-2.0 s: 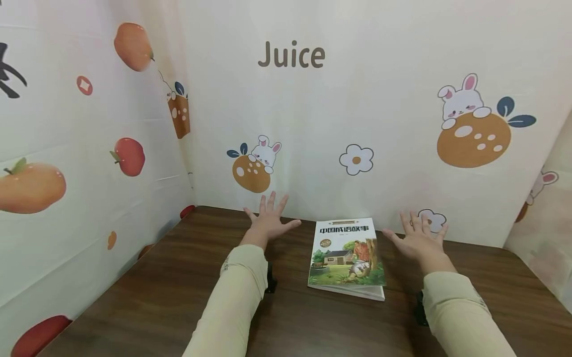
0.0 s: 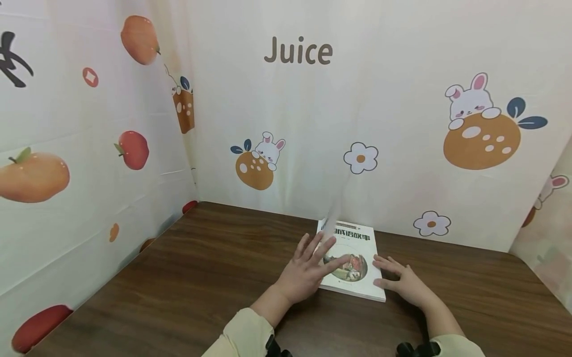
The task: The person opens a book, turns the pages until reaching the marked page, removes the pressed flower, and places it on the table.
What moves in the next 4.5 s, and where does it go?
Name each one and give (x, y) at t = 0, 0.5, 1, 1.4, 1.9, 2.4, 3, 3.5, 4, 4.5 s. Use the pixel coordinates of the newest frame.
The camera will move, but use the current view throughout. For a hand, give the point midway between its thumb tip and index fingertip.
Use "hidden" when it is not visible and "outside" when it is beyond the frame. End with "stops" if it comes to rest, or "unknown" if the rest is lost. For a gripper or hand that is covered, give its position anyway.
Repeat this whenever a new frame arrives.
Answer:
illustrated Chinese storybook: (345, 256) (330, 250) (322, 252) stops
left hand: (335, 263) (317, 254) (310, 263) (324, 268) (347, 281) (347, 280) (346, 277) (343, 270) (324, 248) (305, 243)

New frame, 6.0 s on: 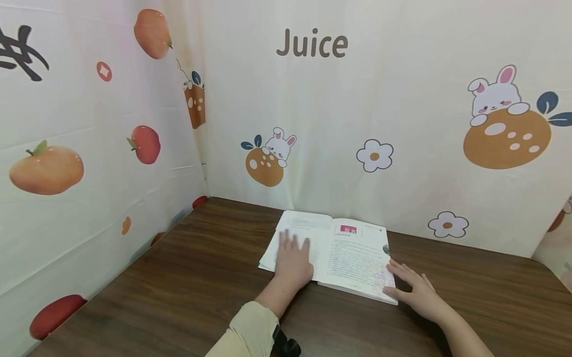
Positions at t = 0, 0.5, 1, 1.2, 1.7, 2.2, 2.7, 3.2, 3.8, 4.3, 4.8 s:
left hand: (311, 252) (350, 278) (353, 283) (353, 283) (354, 281) (355, 286) (359, 279) (337, 247) (278, 237) (264, 259) (274, 254)

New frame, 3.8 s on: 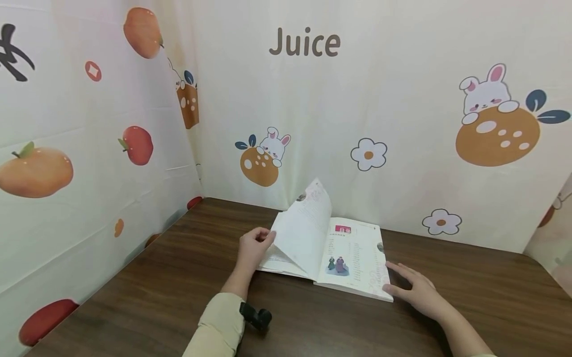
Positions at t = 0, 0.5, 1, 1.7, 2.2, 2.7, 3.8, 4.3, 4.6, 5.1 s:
left hand: (273, 237) (260, 259) (269, 254) (337, 270) (346, 279) (348, 279) (354, 283) (346, 260) (332, 244) (292, 224)

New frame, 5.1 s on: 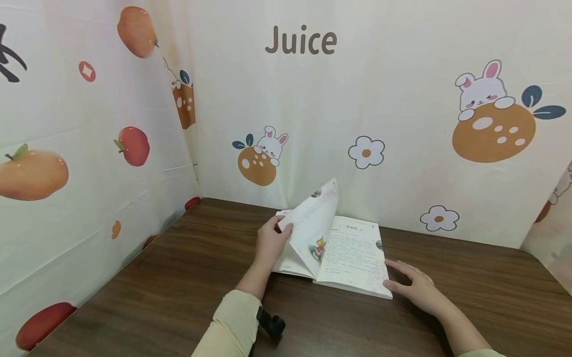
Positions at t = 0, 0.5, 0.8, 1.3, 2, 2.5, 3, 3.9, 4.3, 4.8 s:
left hand: (290, 223) (267, 242) (259, 255) (261, 258) (322, 257) (340, 272) (343, 276) (341, 276) (348, 277) (359, 286)

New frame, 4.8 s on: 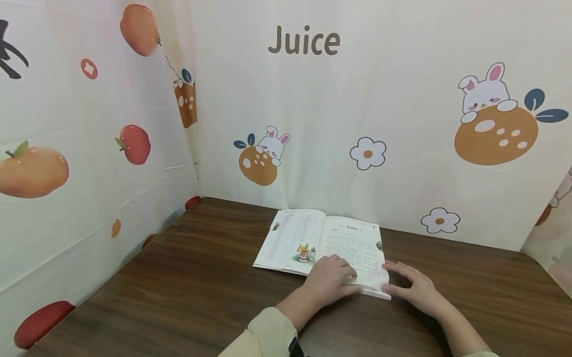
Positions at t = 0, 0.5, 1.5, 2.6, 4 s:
left hand: (360, 287) (373, 284) (376, 263) (296, 220) (257, 260)

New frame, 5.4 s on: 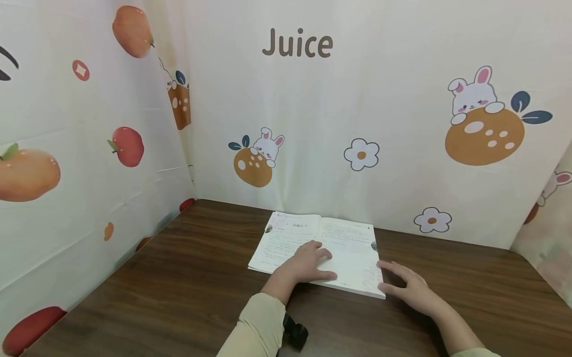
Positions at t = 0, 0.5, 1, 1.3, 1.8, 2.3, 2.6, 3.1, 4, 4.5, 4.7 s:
left hand: (335, 270) (346, 279) (352, 282) (355, 281) (354, 274) (349, 259) (332, 248) (299, 242) (257, 249) (252, 263) (263, 257)
right hand: (380, 276) (378, 279) (378, 276) (384, 265) (381, 273) stops

